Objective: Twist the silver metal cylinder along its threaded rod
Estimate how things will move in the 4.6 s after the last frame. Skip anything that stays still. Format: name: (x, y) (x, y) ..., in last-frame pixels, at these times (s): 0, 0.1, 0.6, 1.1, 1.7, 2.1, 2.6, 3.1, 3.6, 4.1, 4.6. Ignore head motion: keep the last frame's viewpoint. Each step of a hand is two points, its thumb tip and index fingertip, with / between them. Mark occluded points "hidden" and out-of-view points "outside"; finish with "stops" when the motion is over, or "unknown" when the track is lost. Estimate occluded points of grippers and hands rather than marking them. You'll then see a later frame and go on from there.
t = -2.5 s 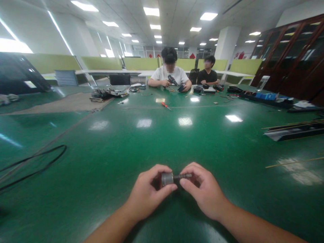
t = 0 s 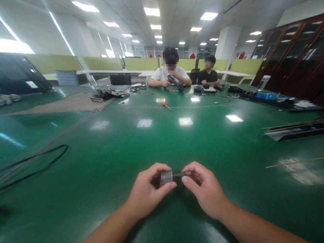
small coil spring: (185, 173) (185, 174) (185, 174) (186, 172) (187, 172) (187, 171) (188, 171) (189, 170) (190, 170) stops

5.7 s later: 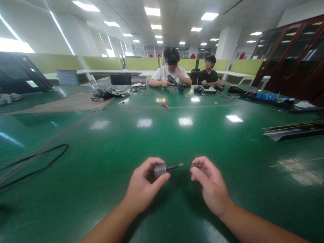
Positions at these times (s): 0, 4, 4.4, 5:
silver motor rotor with shaft: hidden hidden (127, 183) (174, 180)
small coil spring: hidden hidden (132, 177) (184, 177)
right hand: (193, 168)/(192, 168) (175, 192)/(166, 188) (182, 188)/(177, 165) (186, 188)/(181, 168)

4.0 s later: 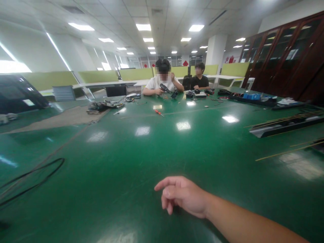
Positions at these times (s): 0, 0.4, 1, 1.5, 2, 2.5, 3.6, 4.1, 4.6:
silver motor rotor with shaft: hidden (117, 190) (164, 184) (163, 180) stops
small coil spring: hidden (123, 184) (173, 180) stops
right hand: (161, 193)/(156, 191) (170, 190)/(167, 169) (176, 190)/(171, 171) (170, 187)/(168, 178) (172, 186)/(169, 180) (171, 186)/(169, 182) (171, 187)/(172, 183) stops

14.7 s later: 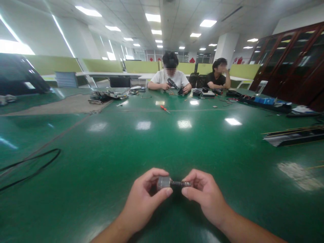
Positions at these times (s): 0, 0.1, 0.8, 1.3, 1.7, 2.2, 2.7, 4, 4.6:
silver motor rotor with shaft: (166, 182) (166, 182) (165, 182) (165, 182) (164, 181) (164, 181) (163, 180) (161, 180) (161, 177)
small coil spring: (186, 184) (186, 184) (187, 183) (187, 183) (188, 183) (189, 183) (189, 182) (191, 181) (198, 176)
left hand: (171, 189)/(168, 178) (171, 189)/(167, 178) (171, 188)/(167, 177) (171, 188)/(166, 177) (170, 187)/(166, 177) (170, 187)/(166, 176) (169, 186)/(165, 176) (167, 185)/(164, 176) (167, 182)/(161, 174)
right hand: (181, 192)/(185, 189) (181, 191)/(185, 189) (182, 190)/(186, 188) (182, 190)/(186, 188) (183, 191)/(187, 188) (184, 190)/(188, 188) (185, 190)/(189, 188) (185, 187)/(190, 185) (194, 179)/(198, 180)

